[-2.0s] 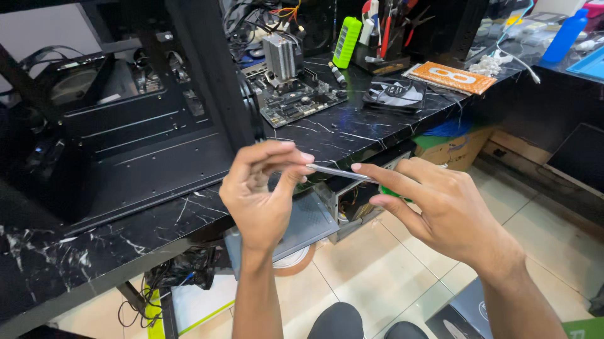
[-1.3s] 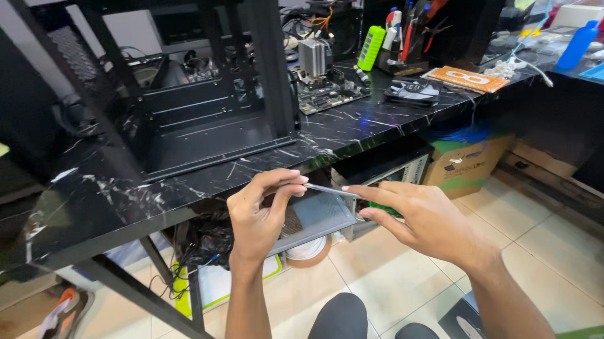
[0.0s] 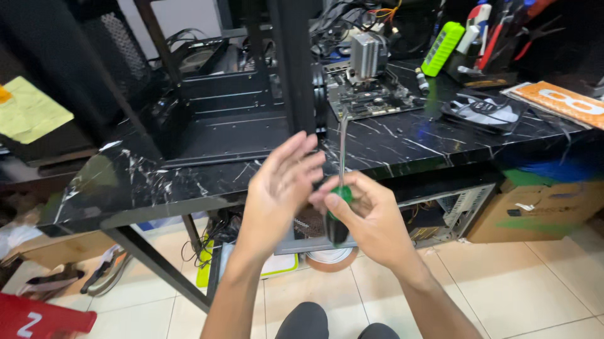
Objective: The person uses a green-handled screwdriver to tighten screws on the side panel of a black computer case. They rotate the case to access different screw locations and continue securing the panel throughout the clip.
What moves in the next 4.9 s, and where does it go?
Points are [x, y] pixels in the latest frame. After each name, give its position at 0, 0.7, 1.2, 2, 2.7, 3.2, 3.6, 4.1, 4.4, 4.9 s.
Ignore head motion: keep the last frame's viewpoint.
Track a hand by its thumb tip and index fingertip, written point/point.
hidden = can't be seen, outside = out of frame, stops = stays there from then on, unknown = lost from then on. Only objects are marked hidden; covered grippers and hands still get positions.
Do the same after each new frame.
green-handled screwdriver: [341, 188] [239, 133] [212, 100] [230, 103] [229, 102] [231, 97] [238, 95] [239, 100] [241, 101] [244, 103]
black computer case: [208, 80] [208, 80] [208, 80] [208, 80] [208, 80] [208, 80] [208, 80] [208, 80] [208, 80] [224, 74]
black case fan with white blades: [319, 97] [319, 97] [326, 88] [326, 81] [316, 97] [343, 72] [340, 74] [330, 83] hidden hidden
left hand: [312, 183]/[304, 140] [257, 178]/[258, 138] [221, 140]/[221, 111] [228, 131]/[228, 110] [219, 126]/[228, 115] [219, 120]/[230, 110] [227, 118]/[237, 106] [225, 124]/[238, 112] [227, 122]/[242, 113] [233, 123]/[245, 119]
right hand: [322, 201]/[317, 190] [364, 42]/[352, 41] [329, 106]/[325, 61] [326, 90]/[326, 50] [315, 89]/[309, 63] [368, 71]/[358, 75] [367, 77]/[357, 81] [322, 93]/[346, 61] [320, 83]/[330, 66] [282, 112]/[312, 54]

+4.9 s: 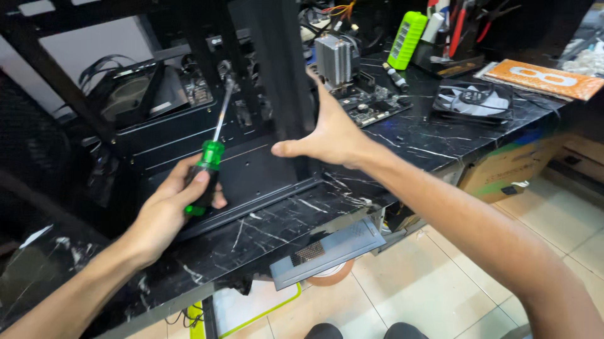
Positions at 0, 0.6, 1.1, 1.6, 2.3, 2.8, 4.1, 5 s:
green-handled screwdriver: [214, 148] [196, 141] [224, 130] [219, 140] [222, 145] [225, 149] [216, 143] [230, 144]
black computer case: [175, 113] [213, 126] [208, 124] [197, 133] [200, 139] [205, 137] [208, 129] [210, 137]
left hand: [206, 177]/[218, 166] [204, 172]/[201, 155] [232, 171]/[219, 138] [229, 180]/[213, 152] [226, 190]/[215, 160] [229, 192]/[219, 161] [224, 186]/[210, 156] [245, 178]/[217, 141]
right hand: [273, 155]/[291, 72] [296, 139]/[287, 88] [310, 88]/[286, 89] [301, 93]/[278, 94] [290, 98]/[266, 92] [296, 96]/[273, 90] [304, 84]/[275, 90] [261, 86]/[246, 80]

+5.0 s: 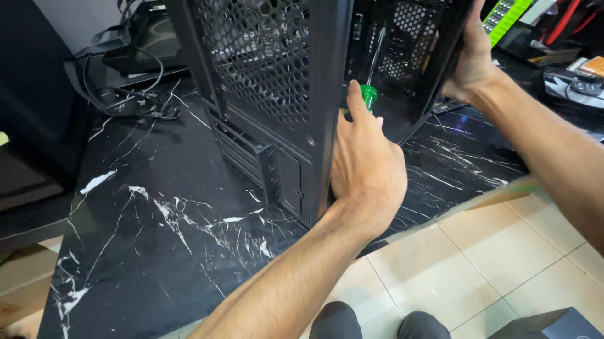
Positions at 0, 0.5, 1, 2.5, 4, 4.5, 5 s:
green-handled screwdriver: [368, 91] [371, 91] [355, 122] [366, 125] [342, 44] [343, 48] [340, 50]
left hand: [376, 134]/[351, 87] [379, 149]/[354, 88] [352, 108]/[355, 126] [360, 190]/[357, 118] [320, 100]/[329, 39] [321, 106]/[330, 40] [323, 122]/[328, 41]
right hand: [483, 15]/[393, 18] [482, 13]/[421, 55] [475, 25]/[402, 35] [489, 7]/[402, 25] [495, 10]/[396, 22] [498, 8]/[400, 21] [499, 10]/[394, 17]

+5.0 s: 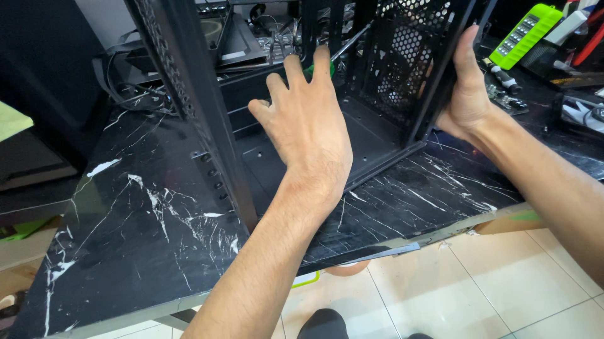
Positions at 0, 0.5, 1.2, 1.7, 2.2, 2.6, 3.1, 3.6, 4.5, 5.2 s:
green-handled screwdriver: [332, 64] [329, 66] [328, 64] [332, 62] [335, 57] [327, 47] [312, 44] [311, 39] [312, 42] [310, 45]
black computer case: [297, 92] [297, 94] [298, 95] [301, 93] [302, 88] [301, 83] [313, 88] [318, 93] stops
left hand: [313, 132]/[321, 55] [311, 130]/[317, 60] [312, 125]/[317, 55] [315, 123]/[320, 53] [319, 115]/[323, 47] [304, 71]/[300, 35] [314, 68]/[282, 30] [280, 56]/[279, 36] [285, 80]/[287, 38] [322, 59]/[282, 35]
right hand: [476, 37]/[389, 35] [471, 44]/[390, 37] [468, 43]/[388, 43] [470, 43]/[389, 44] [470, 42]/[394, 58] [472, 38]/[398, 46] [477, 40]/[399, 50] [475, 46]/[399, 50] [473, 51]/[394, 45] [472, 50]/[394, 47]

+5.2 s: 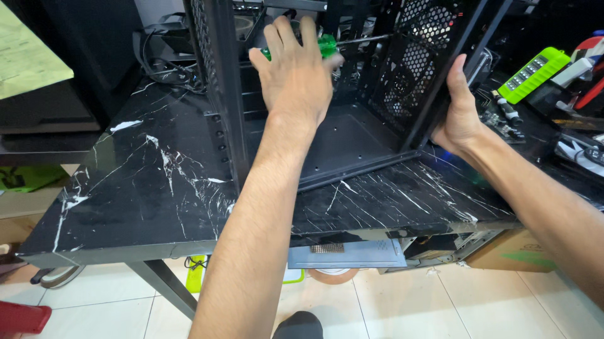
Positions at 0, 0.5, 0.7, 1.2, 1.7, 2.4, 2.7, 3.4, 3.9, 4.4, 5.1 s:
green-handled screwdriver: [328, 45] [330, 37] [329, 37] [328, 38] [330, 40] [328, 44] [330, 42] [332, 40] [331, 48] [335, 44] [337, 30]
left hand: [337, 60]/[305, 33] [293, 60]/[302, 28] [315, 39]/[299, 28] [293, 53]/[299, 27] [304, 72]/[314, 25] [320, 58]/[303, 35] [300, 73]/[304, 37] [298, 57]/[312, 19] [302, 67]/[311, 41] [292, 53]/[319, 29] [303, 39]/outside

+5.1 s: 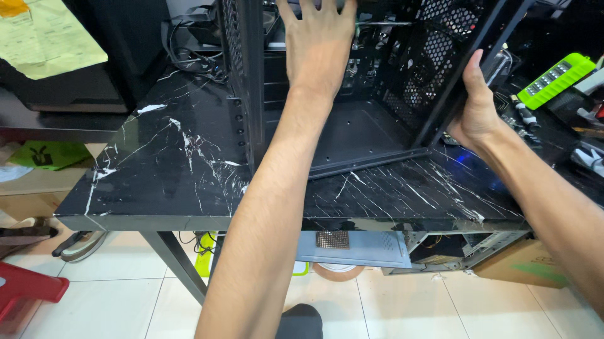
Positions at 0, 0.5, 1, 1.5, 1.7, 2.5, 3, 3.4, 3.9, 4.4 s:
green-handled screwdriver: [357, 26] [352, 28] [353, 33] [345, 36] [353, 31] [342, 30] [335, 30] [341, 29] stops
black computer case: [345, 77] [342, 80] [339, 84] [341, 84] [342, 86] [340, 84] [335, 93] stops
left hand: [324, 33]/outside [329, 38]/[339, 8] [324, 15]/[339, 37] [327, 41]/[335, 14] [315, 10]/[341, 37] [306, 48]/[316, 39] [289, 37]/[312, 52] [306, 41]/[318, 54] [303, 50]/[318, 56] [308, 54]/[324, 37]
right hand: [479, 60]/[424, 61] [479, 62]/[422, 67] [475, 61]/[431, 67] [474, 61]/[430, 67] [472, 63]/[426, 72] [467, 62]/[430, 65] [468, 64]/[429, 72] [468, 63]/[429, 67] stops

